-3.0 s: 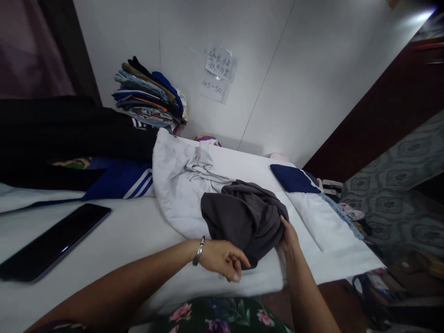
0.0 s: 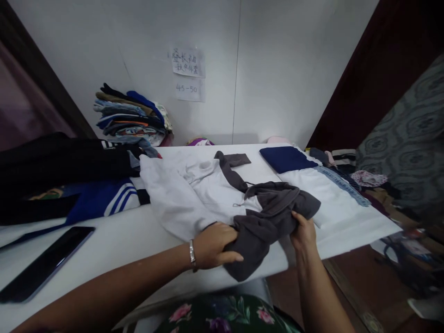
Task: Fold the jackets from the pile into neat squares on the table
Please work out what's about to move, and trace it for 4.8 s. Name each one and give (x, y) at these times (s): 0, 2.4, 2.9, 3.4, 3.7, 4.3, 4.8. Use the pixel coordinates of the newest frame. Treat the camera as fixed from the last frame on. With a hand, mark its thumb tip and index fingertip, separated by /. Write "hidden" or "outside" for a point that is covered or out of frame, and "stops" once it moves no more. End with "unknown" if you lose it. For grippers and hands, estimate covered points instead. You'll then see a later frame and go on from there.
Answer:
light grey zip hoodie with dark sleeves: (225, 202) (214, 157) (202, 211) (198, 217) (200, 222) (208, 219) (212, 219)
right hand: (289, 214)/(296, 201) outside/(314, 10) (237, 168)/(239, 163) (242, 214)/(248, 202) (243, 220)/(242, 211) (287, 208)/(289, 206) (291, 223)/(282, 209)

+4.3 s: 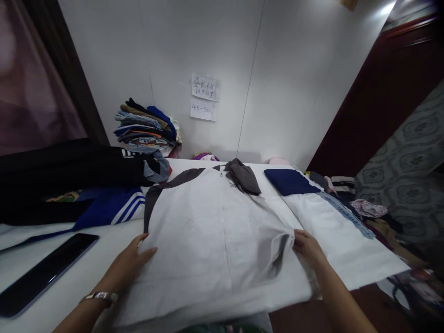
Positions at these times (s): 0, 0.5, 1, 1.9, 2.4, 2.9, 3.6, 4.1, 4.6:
light grey zip hoodie with dark sleeves: (215, 236) (219, 236) (221, 234) (221, 223) (224, 224) (223, 230) (222, 239) (223, 238) (223, 234)
left hand: (155, 243)/(151, 231) (150, 259)/(141, 239) (185, 225)/(183, 212) (211, 218)/(207, 208) (210, 218)/(207, 207) (211, 218)/(208, 207) (147, 210)/(142, 211) (161, 214)/(149, 210) (157, 209)/(161, 208)
right hand: (295, 232)/(296, 230) (298, 249)/(288, 232) (274, 217)/(268, 209) unknown

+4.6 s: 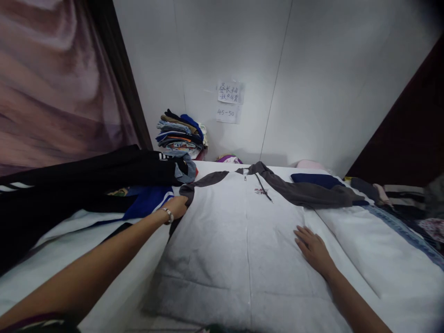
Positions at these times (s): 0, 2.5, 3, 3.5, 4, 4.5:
light grey zip hoodie with dark sleeves: (244, 240) (245, 239) (246, 232) (246, 225) (250, 231) (251, 239)
right hand: (297, 240)/(293, 232) (335, 255)/(332, 244) unknown

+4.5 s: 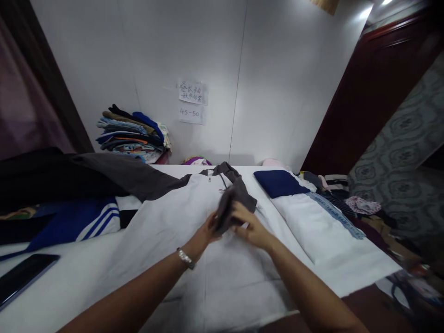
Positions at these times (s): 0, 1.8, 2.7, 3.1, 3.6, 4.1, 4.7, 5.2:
light grey zip hoodie with dark sleeves: (205, 242) (183, 246) (192, 247) (194, 245) (195, 246) (194, 241) (196, 238) (198, 236)
left hand: (222, 226)/(224, 215) (187, 152)/(187, 150) (203, 269)/(227, 253) (219, 264)/(228, 249) (216, 267)/(224, 246) (218, 268)/(224, 246) (218, 267)/(225, 246) (217, 271)/(227, 246)
right hand: (236, 224)/(231, 210) (218, 272)/(216, 253) (238, 254)/(238, 232) (222, 251)/(222, 233) (224, 208)/(226, 198) (210, 190)/(214, 184) (229, 179)/(230, 178) (230, 175)/(230, 176)

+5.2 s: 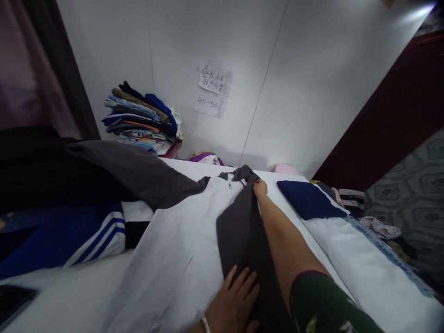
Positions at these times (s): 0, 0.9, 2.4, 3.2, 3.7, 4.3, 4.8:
light grey zip hoodie with dark sleeves: (218, 257) (216, 264) (212, 260) (215, 296) (216, 299) outside (244, 291)
left hand: (255, 327)/(263, 286) (262, 330)/(264, 288) (111, 155)/(102, 153) (215, 276)/(222, 257) (97, 326)/(102, 294) outside/(142, 297) (248, 317)/(250, 294)
right hand: (254, 182)/(252, 182) (240, 193)/(243, 184) (234, 232)/(236, 218) unknown

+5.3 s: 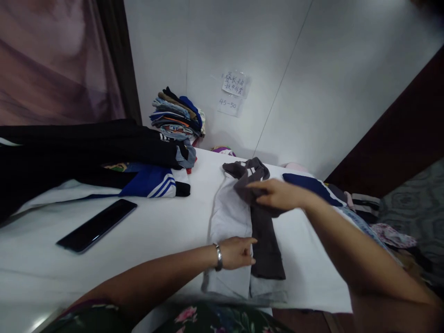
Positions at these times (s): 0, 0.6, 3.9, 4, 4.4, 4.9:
light grey zip hoodie with dark sleeves: (246, 229) (245, 227) (235, 214) (236, 215) (246, 212) (246, 216)
left hand: (253, 266)/(258, 245) (214, 230)/(209, 226) (201, 190)/(206, 186) (202, 190)/(207, 185) (198, 226)/(198, 218) (174, 246)/(185, 232)
right hand: (261, 202)/(248, 192) (249, 237)/(241, 230) unknown

